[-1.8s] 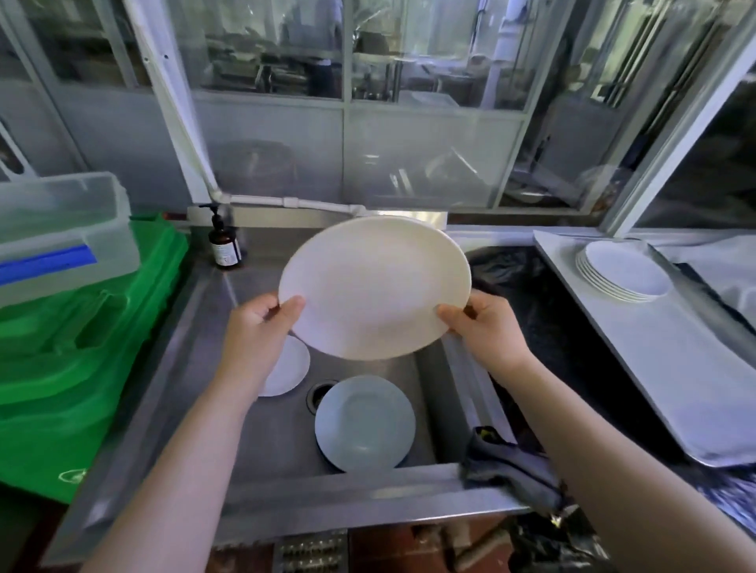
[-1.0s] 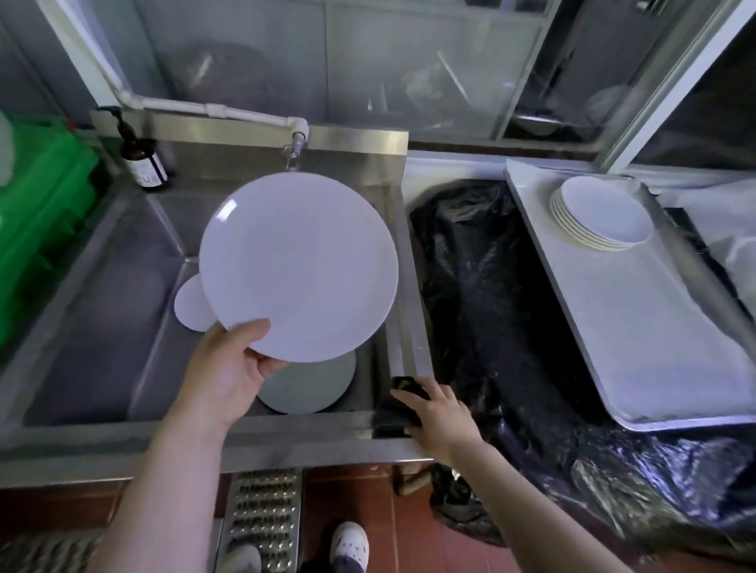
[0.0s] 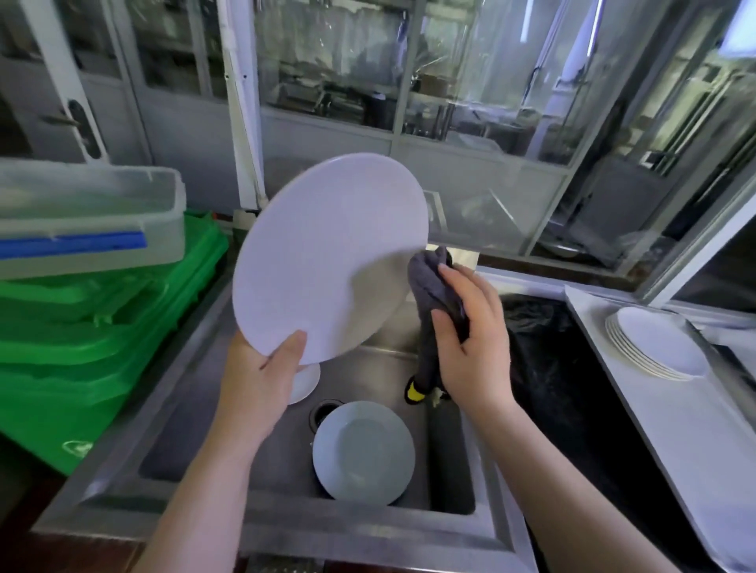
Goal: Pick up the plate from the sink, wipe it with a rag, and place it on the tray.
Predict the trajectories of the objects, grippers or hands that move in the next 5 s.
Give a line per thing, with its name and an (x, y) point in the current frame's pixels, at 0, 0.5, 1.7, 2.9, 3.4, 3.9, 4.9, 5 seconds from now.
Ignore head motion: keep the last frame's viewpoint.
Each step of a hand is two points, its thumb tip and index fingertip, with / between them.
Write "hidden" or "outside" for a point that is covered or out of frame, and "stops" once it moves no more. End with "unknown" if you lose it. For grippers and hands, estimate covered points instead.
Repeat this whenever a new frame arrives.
white plate: (330, 258) (293, 262) (332, 299) (352, 319) (334, 314) (289, 309) (364, 277) (366, 280)
dark gray rag with yellow patch: (432, 307) (329, 334) (384, 251) (246, 308) (320, 249) (289, 363) (374, 325) (383, 331)
left hand: (301, 332)/(309, 295) (309, 338)/(300, 301) (327, 371)/(338, 327) (330, 388)/(343, 339) (327, 379)/(338, 336) (248, 335)/(289, 322) (295, 334)/(300, 299) (291, 344)/(304, 305)
right hand: (439, 312)/(440, 267) (364, 359)/(318, 340) (390, 272)/(380, 237) (291, 338)/(251, 305) (345, 278)/(325, 234) (350, 377)/(285, 374) (461, 215)/(371, 240) (430, 223)/(377, 241)

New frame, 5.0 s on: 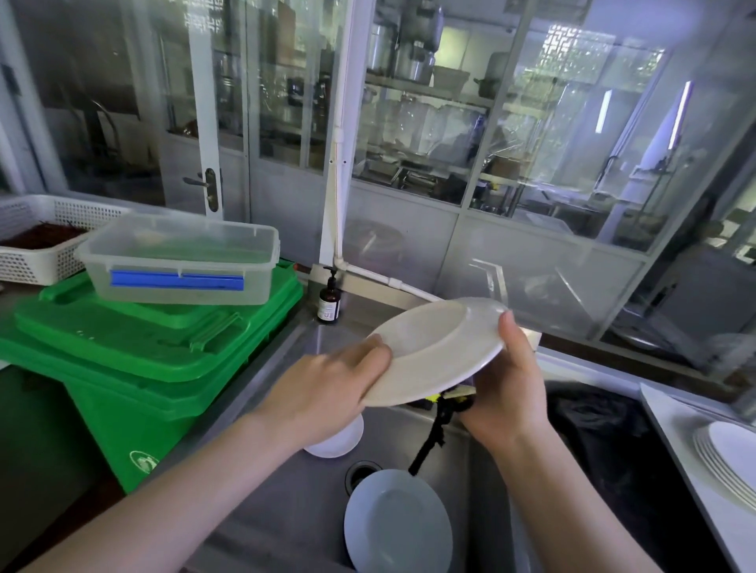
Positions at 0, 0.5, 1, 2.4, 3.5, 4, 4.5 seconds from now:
white plate: (432, 351) (420, 346) (389, 333) (383, 374) (333, 368) (359, 354) (383, 375)
dark gray rag with yellow patch: (449, 404) (484, 400) (467, 334) (352, 372) (398, 377) (435, 424) (487, 440)
left hand: (355, 399)/(373, 365) (316, 346)/(362, 352) (356, 356)/(358, 332) (359, 410)/(364, 378) (289, 400)/(298, 378) (312, 394)/(320, 364) (288, 368)/(322, 355)
right hand: (499, 309)/(447, 317) (486, 344)/(465, 333) (464, 366)/(454, 328) (376, 400)/(343, 375) (403, 395)/(390, 355) (434, 357)/(419, 354) (461, 362)/(438, 349)

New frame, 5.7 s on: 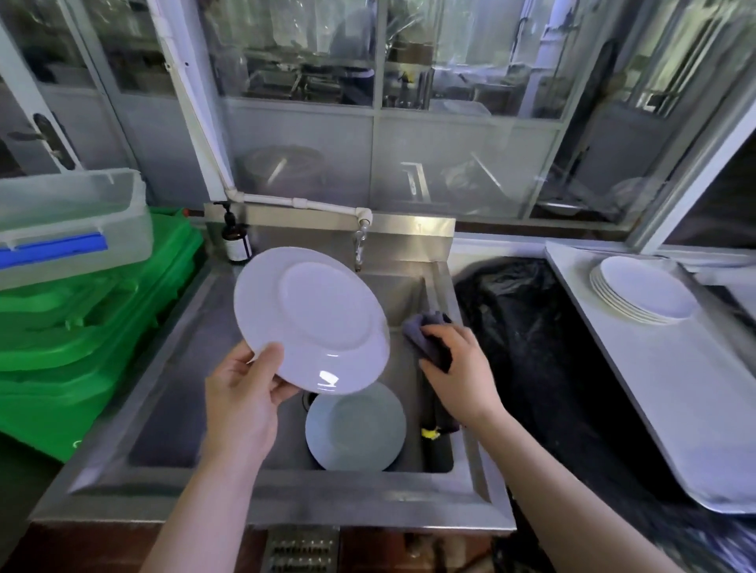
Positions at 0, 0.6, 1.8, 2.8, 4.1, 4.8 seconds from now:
white plate: (312, 319) (369, 371) (669, 334) (660, 287) (641, 282) (641, 282)
dark gray rag with yellow patch: (430, 348) (475, 462) (506, 456) stops
left hand: (276, 344)/(282, 328) (336, 381)/(351, 373) (494, 302)/(510, 289) (562, 305)/(569, 292) (559, 316)/(569, 304) (449, 334)/(461, 321)
right hand: (425, 364)/(420, 329) (454, 441)/(464, 392) (698, 354)/(704, 350) (684, 298)/(687, 298) (662, 331)/(655, 338) (521, 347)/(513, 338)

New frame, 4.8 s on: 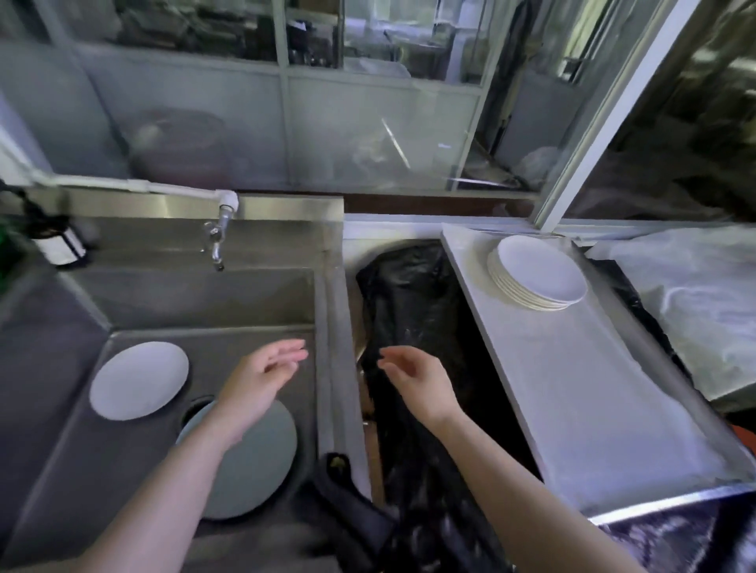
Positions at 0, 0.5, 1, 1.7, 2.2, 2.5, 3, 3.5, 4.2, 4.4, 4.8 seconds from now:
dark gray rag with yellow patch: (360, 516) hidden hidden hidden hidden hidden hidden hidden (302, 494) (309, 494) (306, 463)
white plate: (139, 379) (139, 379) (139, 379) (144, 377) (139, 377) (101, 367) outside outside (61, 399) (35, 407) (51, 398)
left hand: (295, 359)/(307, 342) (20, 454)/(30, 428) outside (3, 516)/(9, 486) (26, 476)/(32, 452) (18, 444)/(5, 432) outside outside outside outside outside
right hand: (385, 364)/(379, 353) (172, 413)/(173, 404) (156, 430)/(152, 429) (155, 395)/(167, 397) (164, 388)/(166, 383) (147, 369)/(144, 371) (50, 317)/(27, 316) (9, 356)/outside (280, 515)/(305, 474) (292, 524)/(314, 461) (319, 474)/(310, 425)

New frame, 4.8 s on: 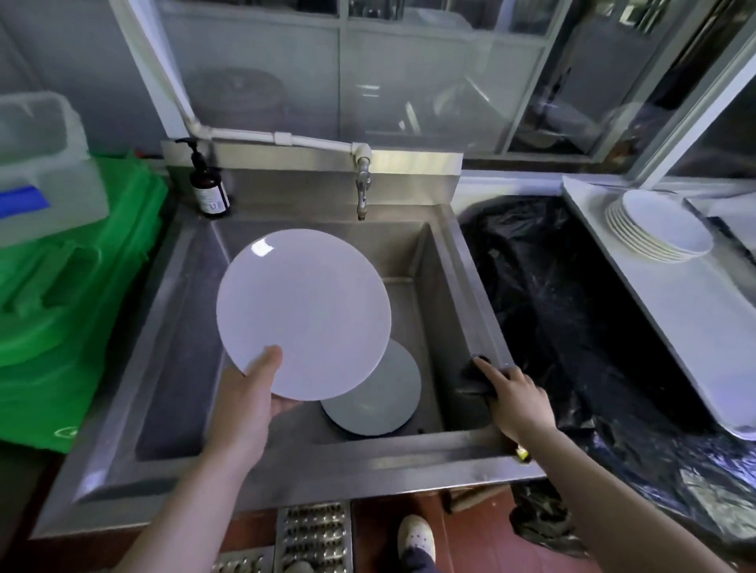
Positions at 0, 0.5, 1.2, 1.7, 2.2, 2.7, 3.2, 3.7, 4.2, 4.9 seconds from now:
dark gray rag with yellow patch: (480, 383) (425, 249) (330, 185) (245, 180) (220, 174) (234, 292) (293, 189) outside outside outside
white plate: (304, 313) (348, 261) (355, 232) (325, 230) (287, 230) (217, 213) (166, 200) outside outside outside
left hand: (277, 345)/(277, 325) (355, 307)/(344, 285) (357, 294)/(368, 264) (329, 296)/(335, 266) (298, 297)/(298, 275) (283, 321)/(273, 272) (217, 295)/(197, 231) outside outside unknown
right hand: (493, 391)/(479, 351) (426, 262)/(431, 222) (342, 216)/(325, 155) (288, 209)/(239, 149) (263, 201)/(204, 146) (282, 292)/(197, 286) (336, 206)/(279, 166) outside outside outside

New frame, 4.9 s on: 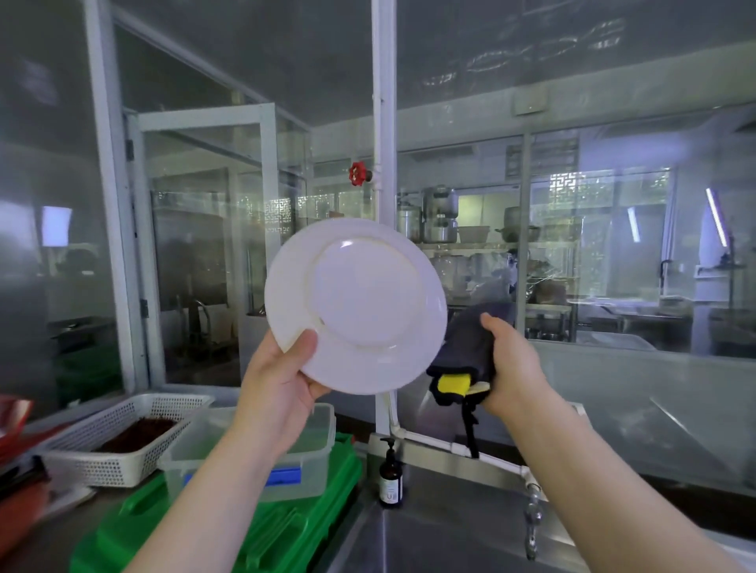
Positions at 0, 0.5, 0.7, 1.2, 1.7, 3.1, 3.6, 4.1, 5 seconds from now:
dark gray rag with yellow patch: (463, 354) (371, 340) (387, 296) (344, 345) (444, 321) (486, 430) (468, 399) (448, 435) (548, 491)
white plate: (356, 305) (350, 300) (369, 327) (395, 343) (358, 341) (381, 394) (390, 385) (408, 374) (508, 473)
left hand: (312, 334)/(316, 300) (334, 347)/(336, 320) (351, 367)/(343, 344) (369, 387)/(373, 352) (327, 373)/(322, 345) (308, 380)/(330, 371) (358, 384)/(362, 377) (385, 390)/(391, 381) (485, 455)/(498, 458)
right hand: (472, 315)/(466, 324) (388, 377)/(378, 320) (407, 318)/(393, 274) (362, 376)/(319, 344) (451, 327)/(430, 286) (464, 348)/(458, 363) (459, 416)/(462, 374) (464, 462)/(437, 426) (571, 532)/(538, 496)

